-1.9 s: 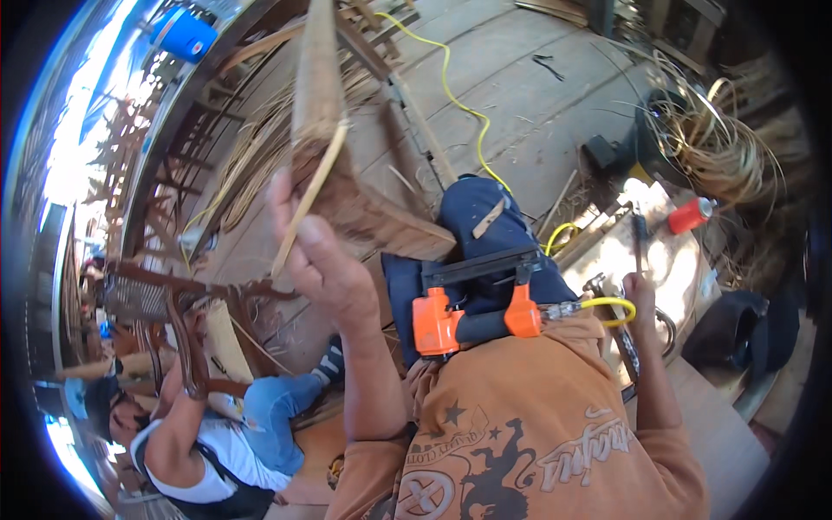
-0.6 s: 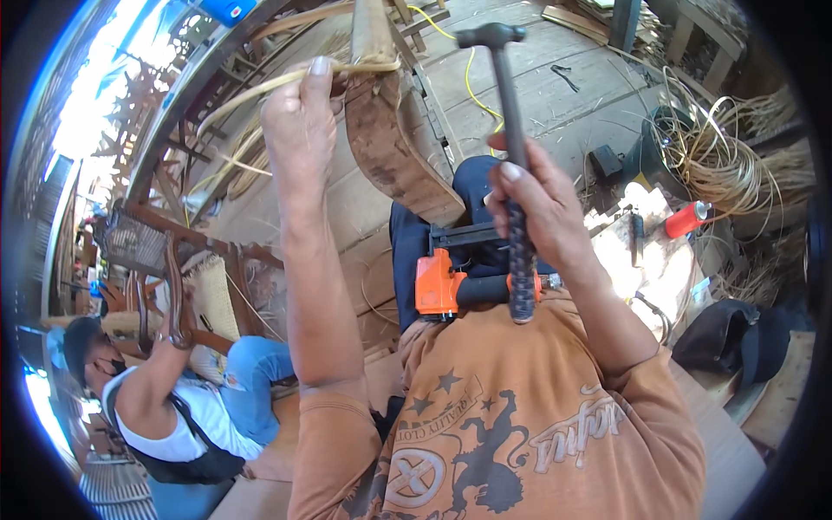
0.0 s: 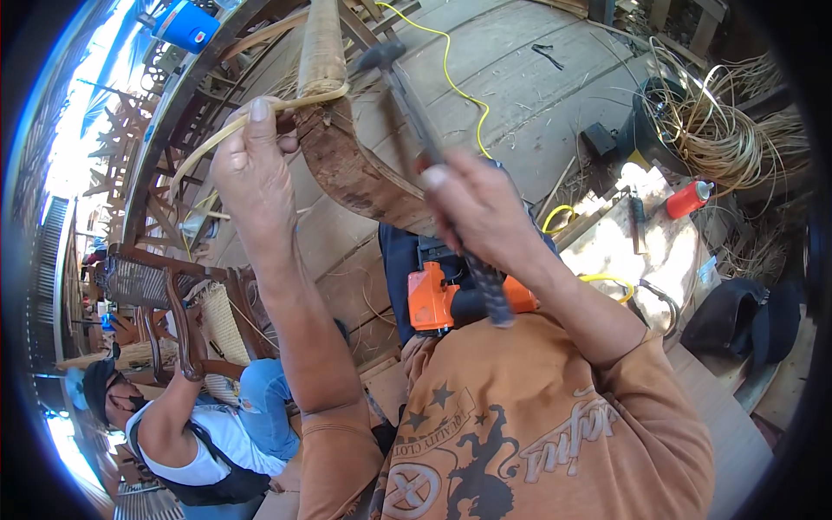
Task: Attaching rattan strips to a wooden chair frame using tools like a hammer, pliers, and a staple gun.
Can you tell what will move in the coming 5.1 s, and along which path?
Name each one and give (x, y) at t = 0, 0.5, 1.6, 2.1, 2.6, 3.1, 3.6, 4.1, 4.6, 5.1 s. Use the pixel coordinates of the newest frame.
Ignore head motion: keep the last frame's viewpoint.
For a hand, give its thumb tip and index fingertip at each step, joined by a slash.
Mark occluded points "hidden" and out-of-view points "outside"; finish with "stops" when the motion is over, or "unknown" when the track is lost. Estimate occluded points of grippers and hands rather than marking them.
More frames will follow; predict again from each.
ball-peen hammer with black grip: (432, 162) (425, 159) (386, 194) (524, 118) (641, 319) (635, 286) stops
orange pneumatic staple gun: (458, 294) (458, 294) (458, 294) (458, 294) (458, 294) (465, 290) (460, 296) (484, 182) (454, 186) (451, 185)
pale rattan strip: (247, 118) (247, 124) (247, 191) (249, 186) (271, 186) (255, 199) (245, 242) (245, 238) (250, 233) (251, 227)
left hand: (259, 101)/(281, 108) (256, 104)/(275, 103) (281, 128)/(275, 122) (285, 124)/(277, 118) (311, 117)/(300, 102) (289, 139)/(287, 127) (266, 192)/(255, 180) (265, 180)/(259, 173) (272, 175)/(266, 164) (272, 173)/(268, 161)
right hand: (441, 170)/(429, 174) (425, 180)/(409, 185) (409, 217)/(390, 214) (536, 160)/(516, 158) (649, 289)/(660, 285) (458, 318)/(454, 278) (476, 326)/(462, 267) (527, 182)/(464, 183) (500, 182)/(436, 189) (503, 178)/(437, 185)

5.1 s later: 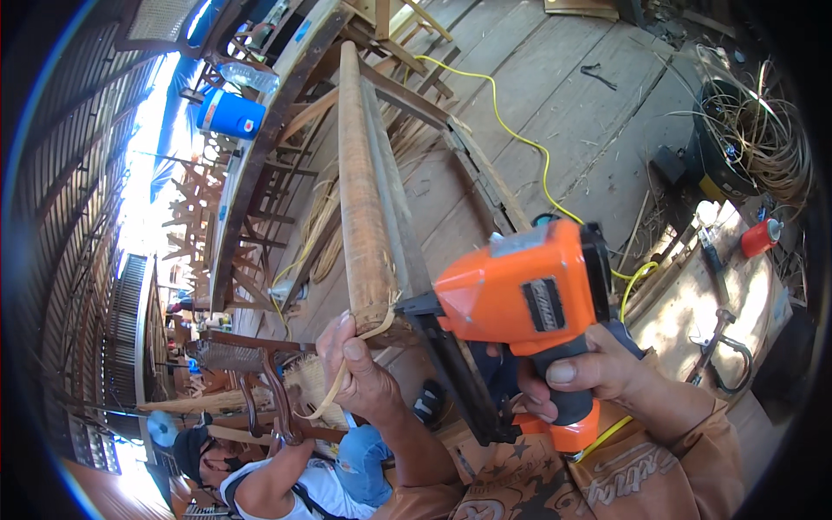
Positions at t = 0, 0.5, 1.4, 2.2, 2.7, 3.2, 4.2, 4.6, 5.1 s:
orange pneumatic staple gun: (523, 325) (588, 296) (539, 321) (534, 328) (565, 325) (672, 263) (674, 256) (674, 285) (660, 261)
pale rattan strip: (343, 370) (338, 369) (338, 369) (338, 373) (361, 363) (377, 345) stops
left hand: (354, 346)/(347, 319) (354, 339)/(354, 315) (356, 332)/(358, 310) (359, 333)/(359, 308) (383, 338)/(362, 308) (567, 324)/(564, 292) (633, 289)/(594, 279) (641, 430)/(618, 394) (596, 355)/(587, 307)
right hand: (557, 379)/(505, 352) (612, 351)/(565, 311) (579, 384)/(520, 345) (572, 388)/(520, 360) (617, 341)/(540, 333) (696, 314)/(646, 245) (708, 259)/(673, 239) (680, 271)/(657, 257) (708, 248)/(658, 237)

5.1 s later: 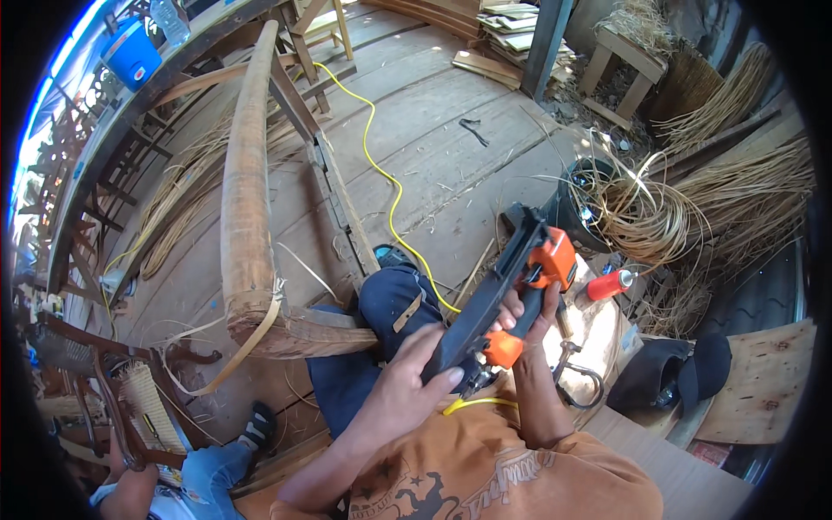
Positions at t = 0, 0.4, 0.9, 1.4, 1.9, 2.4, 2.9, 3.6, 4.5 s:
ball-peen hammer with black grip: (562, 367) (562, 367) (562, 367) (562, 367) (562, 367) (575, 370) (526, 390) (424, 431) (418, 389)
orange pneumatic staple gun: (517, 292) (507, 295) (509, 299) (382, 413) (370, 404) stops
pale rattan strip: (244, 351) (244, 351) (244, 351) (244, 351) (244, 351) (232, 352) (190, 327) (179, 302) (197, 306)
left hand: (461, 371)/(447, 328) (462, 348)/(466, 322) (438, 333)/(439, 311) (242, 389)/(231, 361) (249, 335)/(203, 308) (249, 329)/(229, 281) (238, 283)/(239, 256) (248, 265)/(243, 246) (242, 275)/(245, 252)
right hand: (563, 286)/(516, 273) (557, 302)/(488, 289) (541, 354)/(486, 299) (403, 449)/(381, 400) (559, 337)/(560, 331) (570, 370)/(573, 363) (532, 351)/(506, 336) (408, 388)/(382, 403) (404, 369)/(376, 399)

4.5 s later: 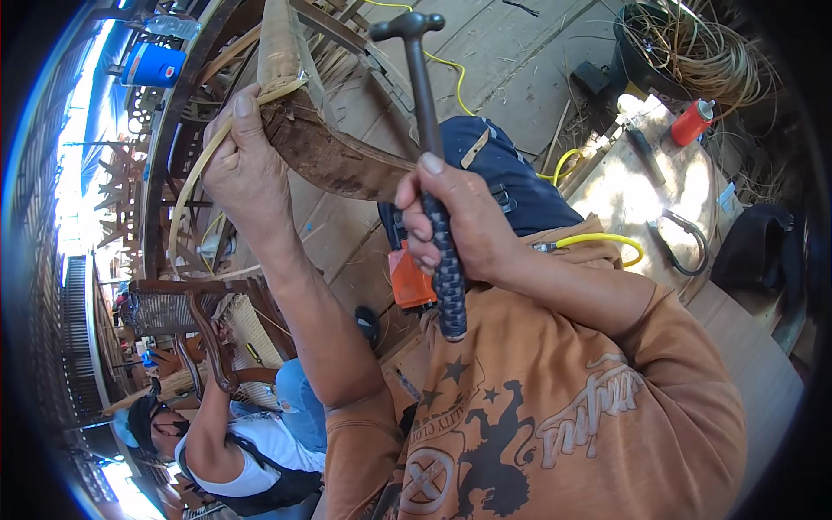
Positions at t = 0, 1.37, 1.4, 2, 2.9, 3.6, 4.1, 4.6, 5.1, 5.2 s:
ball-peen hammer with black grip: (430, 162) (429, 21) (447, 19) (654, 178) (661, 225) stops
pale rattan strip: (218, 136) (219, 212) (218, 216) (186, 125) (268, 254) (201, 133) (204, 120) (206, 123) (210, 117) (209, 117)
black-handled knife: (652, 332) (652, 332) (652, 332) (652, 332) (655, 326) (576, 257) (393, 140) (363, 141) (339, 152) (339, 156)
left hand: (247, 96)/(258, 91) (224, 182)/(213, 175) (214, 197)/(213, 181) (192, 101)/(199, 75) (307, 207)/(311, 202) (168, 131)/(198, 111) (165, 128)/(201, 96) (168, 131)/(202, 99) stops
right hand: (425, 158)/(407, 206) (425, 62)/(425, 61) (449, 65)/(452, 69) (650, 194)/(657, 201) (644, 291)/(647, 284) (657, 327)/(663, 322) (428, 183)/(400, 134) (385, 166)/(355, 141) (340, 183)/(337, 148) (340, 189)/(336, 153)

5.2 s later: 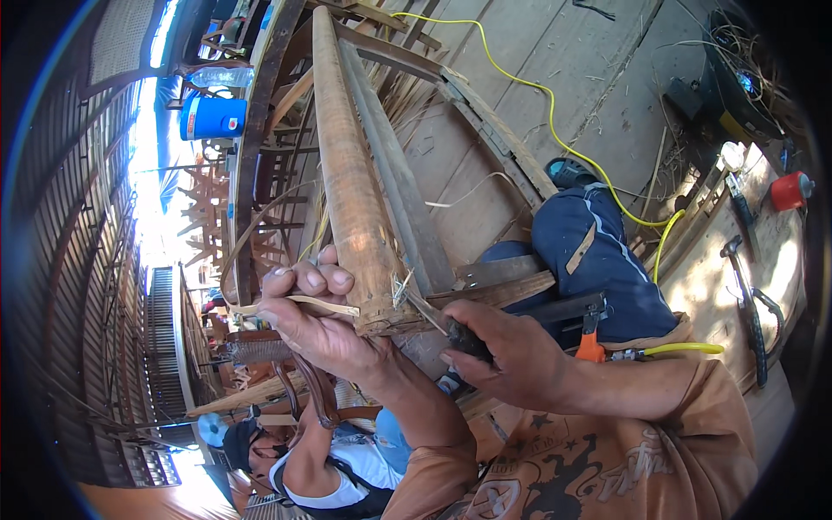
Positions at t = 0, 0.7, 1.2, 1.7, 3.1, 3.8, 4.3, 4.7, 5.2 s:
ball-peen hammer with black grip: (747, 305) (747, 305) (755, 297) (761, 284) stops
pale rattan strip: (296, 300) (297, 315) (294, 304) (281, 299) (287, 318) (300, 321) (302, 323) (303, 330) (302, 330)
black-handled knife: (449, 329) (702, 261) (727, 372) stops
metal cutting pliers: (707, 379) (707, 379) (707, 379) (707, 379) (504, 287) (445, 286) (430, 301) (445, 292) (447, 252)
left hand: (257, 321)/(285, 276) (275, 309)/(286, 275) (261, 306)/(270, 281) (255, 299)/(261, 275) (264, 344)/(278, 297) (276, 349)/(293, 297) (277, 352)/(292, 301) (278, 358)/(294, 306) (278, 358)/(292, 311)
right hand: (452, 358)/(445, 316) (690, 269)/(696, 259) (746, 312)/(747, 307) (720, 348)/(722, 342) (538, 295)/(523, 271) (501, 299)/(474, 263) (506, 306)/(481, 261) (470, 328)/(476, 315) (489, 260)/(473, 235)

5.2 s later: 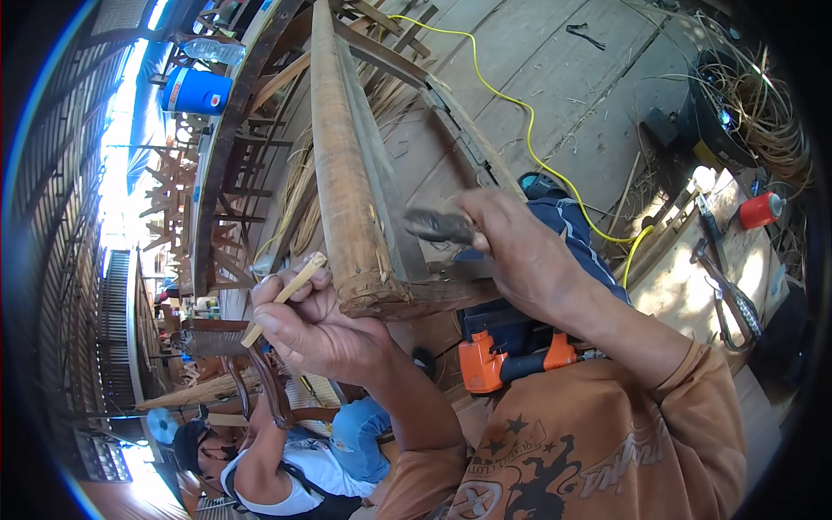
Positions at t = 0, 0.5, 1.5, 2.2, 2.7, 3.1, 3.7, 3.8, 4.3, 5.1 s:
orange pneumatic staple gun: (514, 354) (514, 354) (514, 354) (514, 354) (511, 352) (509, 347) (545, 317) (569, 268) (534, 252) (503, 259)
pale rattan strip: (282, 299) (285, 293) (291, 312) (291, 343) (316, 317) (331, 330) (359, 342) (364, 344) (359, 337) (352, 339)
metal cutting pliers: (446, 227) (443, 251) (635, 210) (691, 338) stops
left hand: (253, 329)/(272, 278) (253, 325)/(277, 272) (260, 332)/(277, 290) (274, 342)/(279, 340) (293, 322)/(303, 305) (325, 322)/(325, 318) (371, 311)/(349, 318) (371, 309)/(350, 316) (362, 303)/(347, 306) (362, 301)/(348, 307)
right hand: (479, 246)/(465, 220) (476, 256)/(464, 215) (640, 235)/(648, 229) (733, 289)/(740, 274) (562, 364)/(555, 337) (521, 381)/(503, 346) (594, 366)/(581, 322) (605, 341)/(596, 331) (606, 295)/(566, 299) (578, 309)/(534, 322)

